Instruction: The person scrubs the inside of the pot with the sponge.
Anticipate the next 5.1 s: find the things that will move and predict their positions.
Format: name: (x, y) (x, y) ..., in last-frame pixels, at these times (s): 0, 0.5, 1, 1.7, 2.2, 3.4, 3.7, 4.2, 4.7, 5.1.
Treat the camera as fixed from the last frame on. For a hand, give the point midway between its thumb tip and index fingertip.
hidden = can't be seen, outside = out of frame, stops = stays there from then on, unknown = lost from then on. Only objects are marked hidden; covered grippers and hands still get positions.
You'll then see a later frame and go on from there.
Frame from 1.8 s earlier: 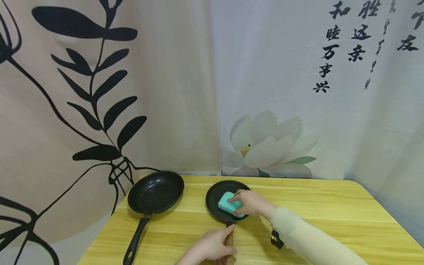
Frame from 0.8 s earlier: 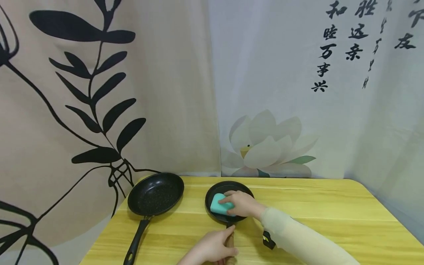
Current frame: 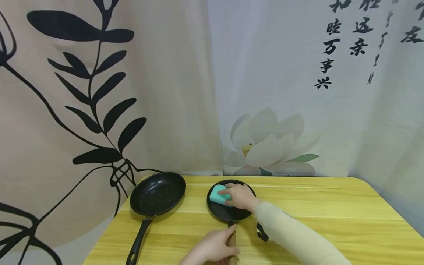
turquoise sponge: (220, 195) (226, 190) (231, 190) (231, 196) (228, 201) (261, 220) (265, 221) (272, 214) (282, 205) (293, 198)
flat black pan with wooden handle: (231, 202) (230, 202) (230, 203) (230, 203) (230, 203) (231, 203) (232, 203) (233, 203) (258, 201) (286, 201)
left hand: (236, 237) (236, 237) (236, 238) (236, 237) (236, 236) (237, 236) (236, 237) (237, 239) (266, 243) (299, 244)
right hand: (217, 198) (223, 193) (228, 193) (227, 199) (224, 205) (255, 216) (260, 218) (266, 211) (278, 202) (289, 197)

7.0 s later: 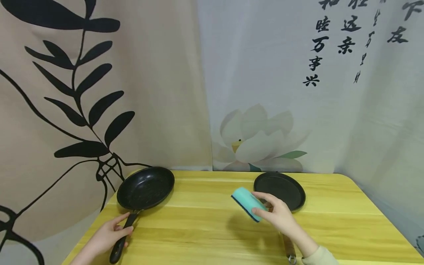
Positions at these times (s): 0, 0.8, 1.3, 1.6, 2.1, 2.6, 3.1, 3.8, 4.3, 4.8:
turquoise sponge: (248, 204) (255, 202) (258, 200) (260, 199) (252, 188) (235, 188) (232, 193) (232, 198) (228, 200) (222, 200)
deep frying pan with black handle: (146, 190) (184, 189) (216, 191) stops
left hand: (127, 220) (174, 217) (205, 220) (211, 224) stops

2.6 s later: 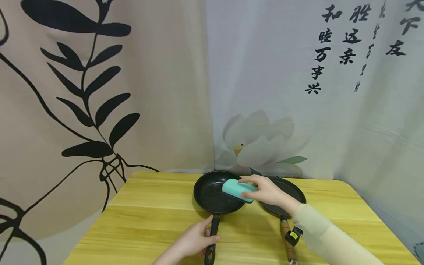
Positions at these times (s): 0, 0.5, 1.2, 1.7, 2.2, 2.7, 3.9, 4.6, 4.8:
turquoise sponge: (239, 191) (235, 195) (235, 201) (231, 203) (225, 203) (220, 203) (209, 200) (204, 196) (204, 195)
right hand: (235, 187) (231, 192) (229, 195) (225, 198) (220, 199) (215, 199) (204, 198) (200, 196) (200, 196)

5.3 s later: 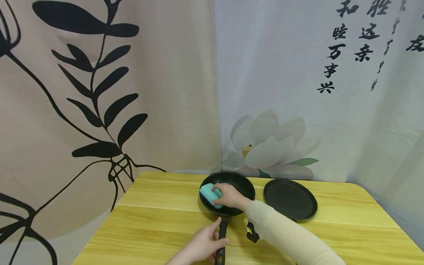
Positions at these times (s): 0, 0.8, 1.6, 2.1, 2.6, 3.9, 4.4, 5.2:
turquoise sponge: (211, 196) (215, 196) (218, 191) (221, 184) (228, 180) (242, 185) (248, 196) (248, 201)
right hand: (207, 197) (212, 199) (217, 196) (219, 188) (227, 181) (241, 182) (248, 192) (244, 201)

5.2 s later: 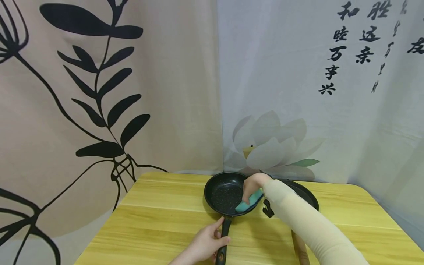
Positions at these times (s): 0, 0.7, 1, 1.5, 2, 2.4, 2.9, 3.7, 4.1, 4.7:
turquoise sponge: (249, 201) (245, 204) (244, 204) (243, 205) (239, 205) (237, 205) (233, 205) (225, 205) (222, 204) (215, 197)
right hand: (245, 201) (236, 203) (235, 202) (233, 202) (229, 201) (228, 202) (227, 204) (219, 201) (217, 201) (209, 198)

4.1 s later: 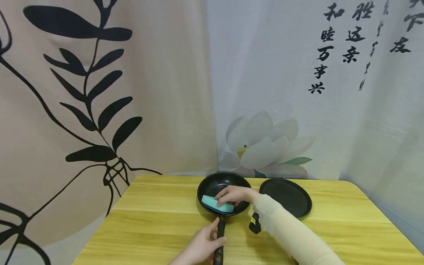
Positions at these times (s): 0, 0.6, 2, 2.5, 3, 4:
turquoise sponge: (217, 205) (209, 198) (217, 187) (224, 186) (228, 187) (230, 193)
right hand: (212, 202) (204, 199) (214, 190) (221, 189) (226, 191) (228, 197)

